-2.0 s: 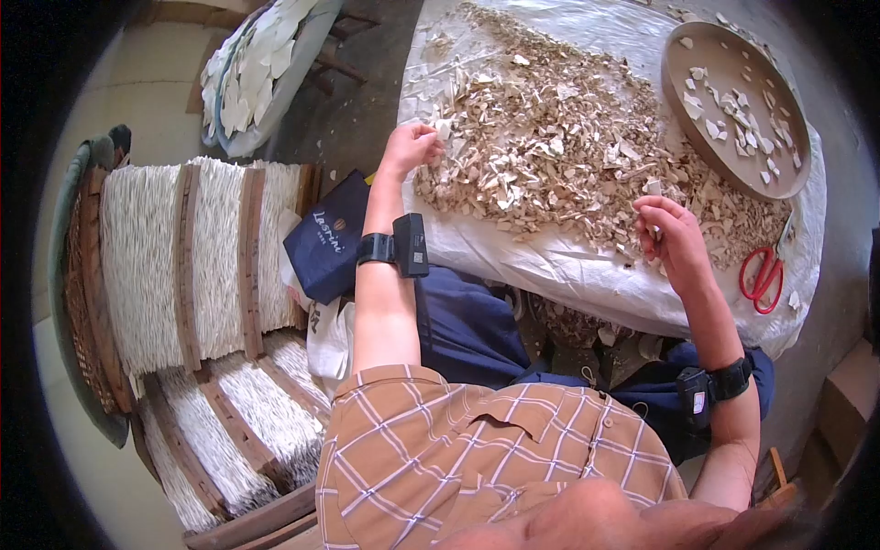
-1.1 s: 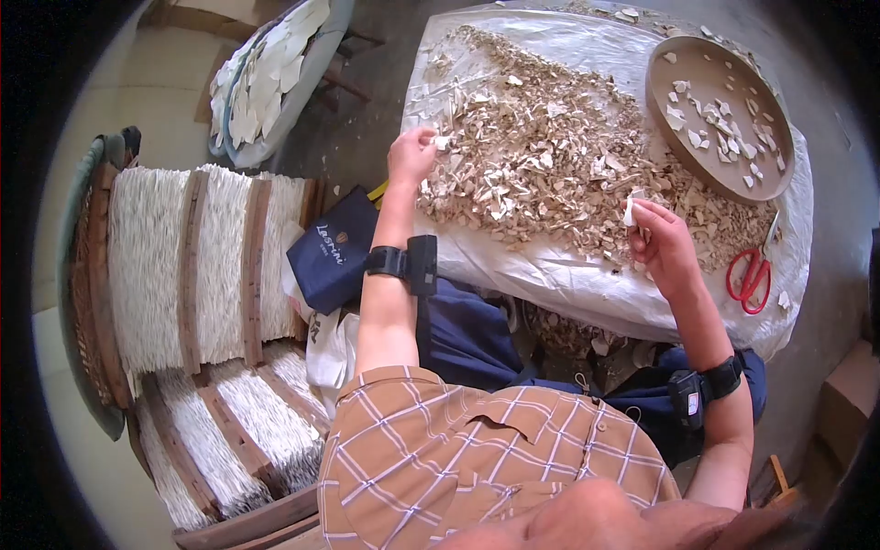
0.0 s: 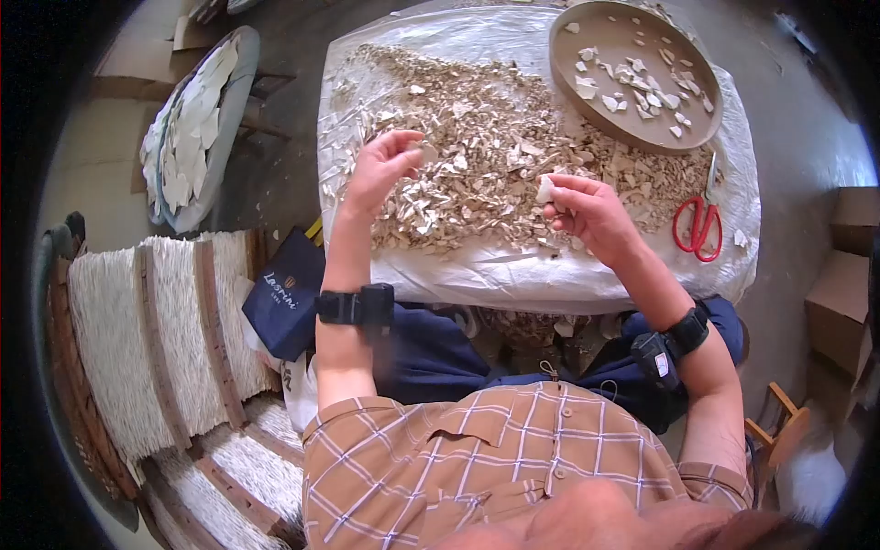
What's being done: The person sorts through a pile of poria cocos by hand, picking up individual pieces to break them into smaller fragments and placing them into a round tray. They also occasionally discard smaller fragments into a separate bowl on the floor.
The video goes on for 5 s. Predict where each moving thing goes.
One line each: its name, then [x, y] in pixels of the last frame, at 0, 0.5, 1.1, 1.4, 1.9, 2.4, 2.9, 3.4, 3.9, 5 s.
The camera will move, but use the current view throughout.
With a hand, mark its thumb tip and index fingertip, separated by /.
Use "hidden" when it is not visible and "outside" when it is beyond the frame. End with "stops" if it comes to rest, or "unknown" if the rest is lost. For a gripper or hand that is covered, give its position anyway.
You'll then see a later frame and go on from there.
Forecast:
white poria piece: [546, 190] [584, 198] hidden hidden hidden hidden hidden hidden hidden hidden
white poria piece: [426, 153] [529, 203] [560, 203] [564, 207] [562, 210] [568, 208] [572, 212] [570, 207] [571, 213] [566, 195]
left hand: [418, 151]/[422, 139] [510, 195]/[518, 178] [540, 195]/[546, 180] [550, 198]/[553, 190] [551, 195]/[553, 194] [549, 193]/[560, 197] [555, 198]/[561, 199] [549, 191]/[556, 189] stops
right hand: [558, 189]/[544, 180] [591, 176]/[569, 179] [610, 162]/[594, 156] [570, 197]/[562, 200] [568, 197]/[565, 202] [577, 190]/[571, 198] [573, 199]/[569, 206] [576, 190]/[569, 201] [579, 201]/[574, 211] [580, 201]/[591, 200]

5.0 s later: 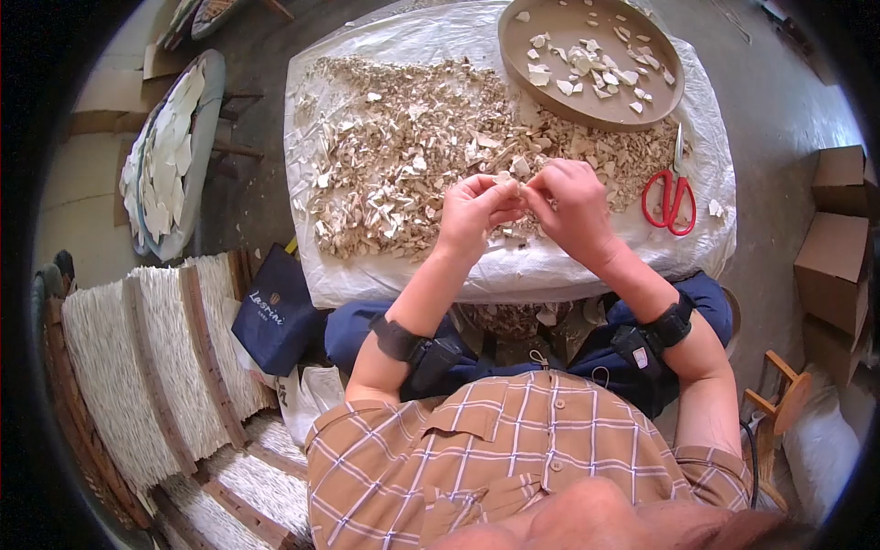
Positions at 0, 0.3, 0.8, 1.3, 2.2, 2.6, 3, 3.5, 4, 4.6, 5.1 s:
round brown tray: [591, 60] [591, 60] [591, 60] [591, 60] [603, 52] [545, 59] [495, 81] stops
left hand: [510, 183]/[510, 185] [498, 176]/[499, 176] [452, 169]/[465, 168] [453, 163]/[465, 160] [604, 119]/[604, 107] [470, 102]/[471, 96] [534, 82]/[527, 79] [570, 79]/[570, 73] [582, 71]/[582, 68] [501, 132]/[472, 115] [438, 138]/[434, 142]
right hand: [532, 187]/[544, 185] [526, 183]/[524, 183] [596, 100]/[578, 100] [578, 134]/[571, 127] [706, 233]/[692, 219] [688, 228]/[678, 215] [678, 224]/[667, 215] [664, 219]/[651, 210] [667, 202]/[655, 190] [683, 190]/[675, 176] [699, 190]/[694, 175]

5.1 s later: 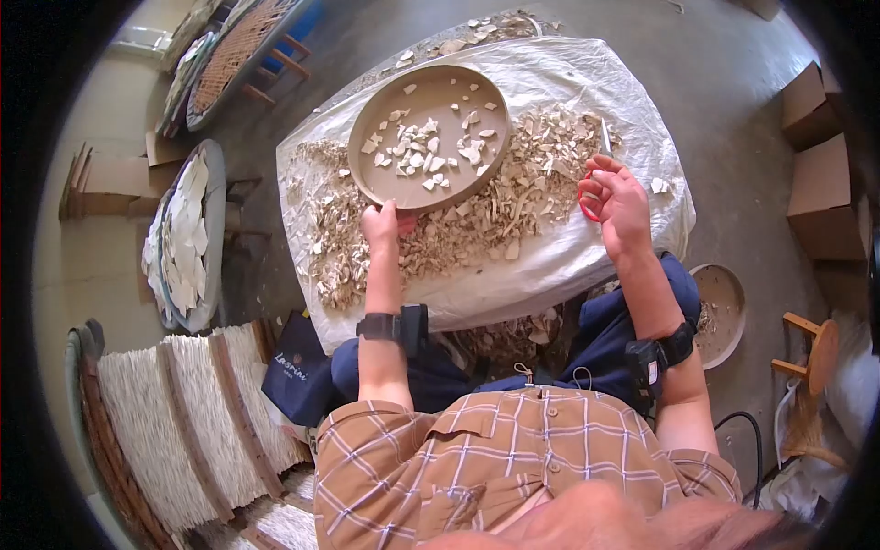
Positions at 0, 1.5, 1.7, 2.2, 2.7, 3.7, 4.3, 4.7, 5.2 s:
round brown tray: [429, 137] [493, 85] stops
left hand: [392, 197]/[392, 201] [532, 210]/[528, 204] [499, 169]/[499, 166] [537, 239]/[544, 214] [437, 231]/[443, 226] [444, 207]/[448, 195] [427, 208]/[426, 200] [407, 232]/[405, 218] [463, 223]/[465, 215]
right hand: [601, 171]/[596, 160] [588, 175]/[580, 165] [585, 176]/[577, 167] [587, 174]/[577, 165] [586, 180]/[576, 170] [529, 156]/[519, 147] [535, 160]/[525, 151] [516, 168]/[506, 161] [494, 176]/[484, 169]

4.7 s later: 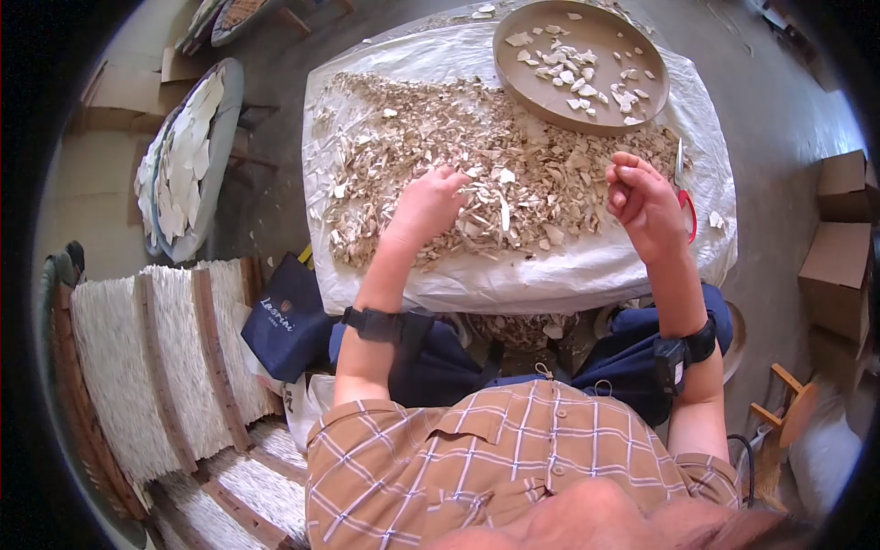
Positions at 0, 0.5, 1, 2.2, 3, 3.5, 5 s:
left hand: [466, 198]/[465, 181] [528, 203]/[532, 194] [507, 192]/[502, 170] [373, 219]/[365, 195] [459, 201]/[459, 175] [363, 220]/[348, 190] [502, 194]/[503, 186]
right hand: [625, 169]/[615, 157] [600, 169]/[590, 157] [605, 168]/[597, 158] [550, 207]/[538, 196] [552, 203]/[539, 193] [568, 217]/[550, 203] [615, 184]/[600, 170]

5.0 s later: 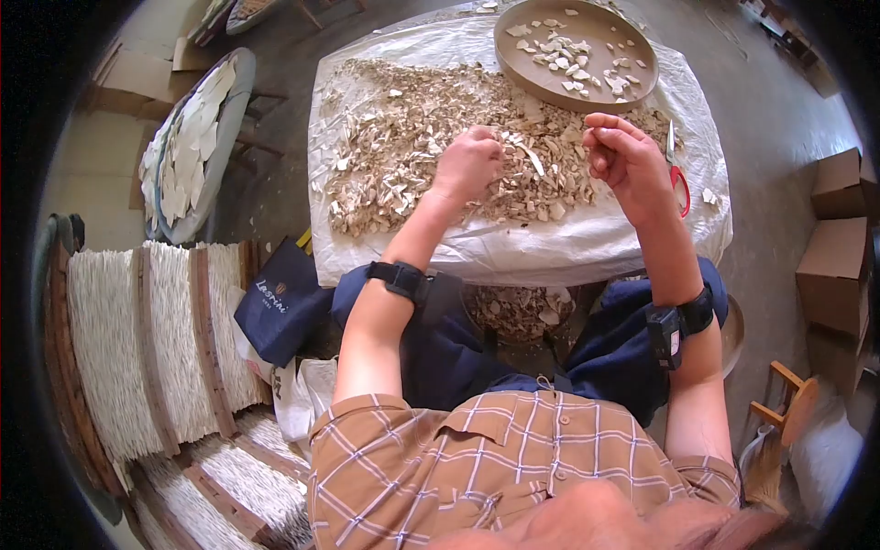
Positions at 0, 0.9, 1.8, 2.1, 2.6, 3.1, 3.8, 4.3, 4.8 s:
thin poria strip: [533, 161] [533, 161] [555, 160] [552, 155] [563, 160] [559, 149] [552, 153] [554, 145] [558, 152]
left hand: [499, 159]/[500, 153] [492, 186]/[476, 159] [521, 264]/[532, 252] [511, 209]/[518, 199] [454, 163]/[449, 161] [426, 147]/[416, 134] [440, 139]/[430, 129] [453, 149]/[453, 135] [352, 163]/[342, 154]
right hand: [603, 131]/[588, 120] [580, 138]/[564, 130] [571, 145]/[556, 137] [567, 145]/[552, 139] [585, 138]/[572, 130] [578, 143]/[563, 136] [563, 139]/[549, 133] [565, 126]/[552, 120] [588, 127]/[572, 120]

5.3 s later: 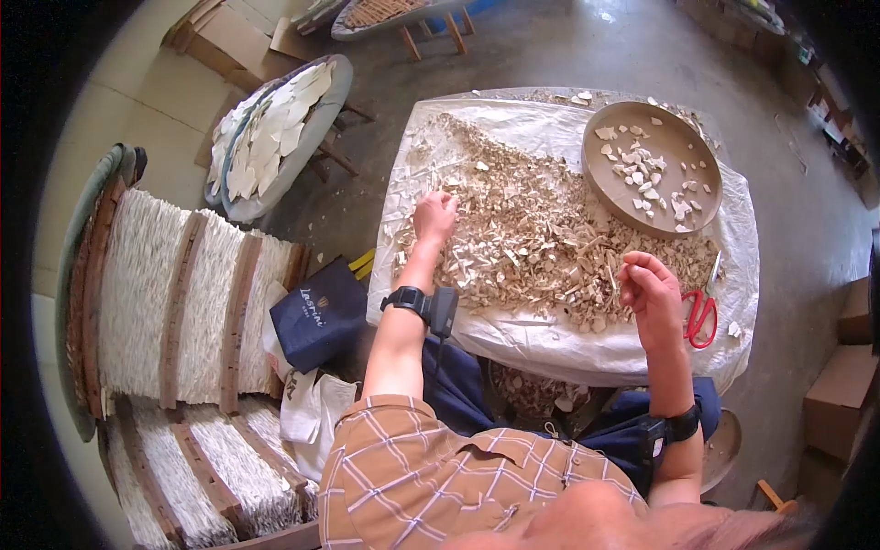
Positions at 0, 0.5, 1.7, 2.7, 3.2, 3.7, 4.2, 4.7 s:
thin poria strip: [612, 276] [610, 272] [596, 271] [601, 270] [598, 260] [587, 257] stops
left hand: [455, 204]/[449, 197] [483, 204]/[483, 191] [485, 192]/[484, 184] [548, 192]/[547, 181] [529, 172]/[529, 174] [532, 174]/[534, 176] [573, 256]/[578, 258] [572, 264]/[575, 256]
right hand: [635, 267]/[627, 257] [631, 265]/[621, 257] [614, 262]/[604, 255] [620, 262]/[610, 256] [614, 264]/[604, 257] [607, 261]/[597, 253] [591, 254]/[582, 256] [584, 270]/[583, 265]

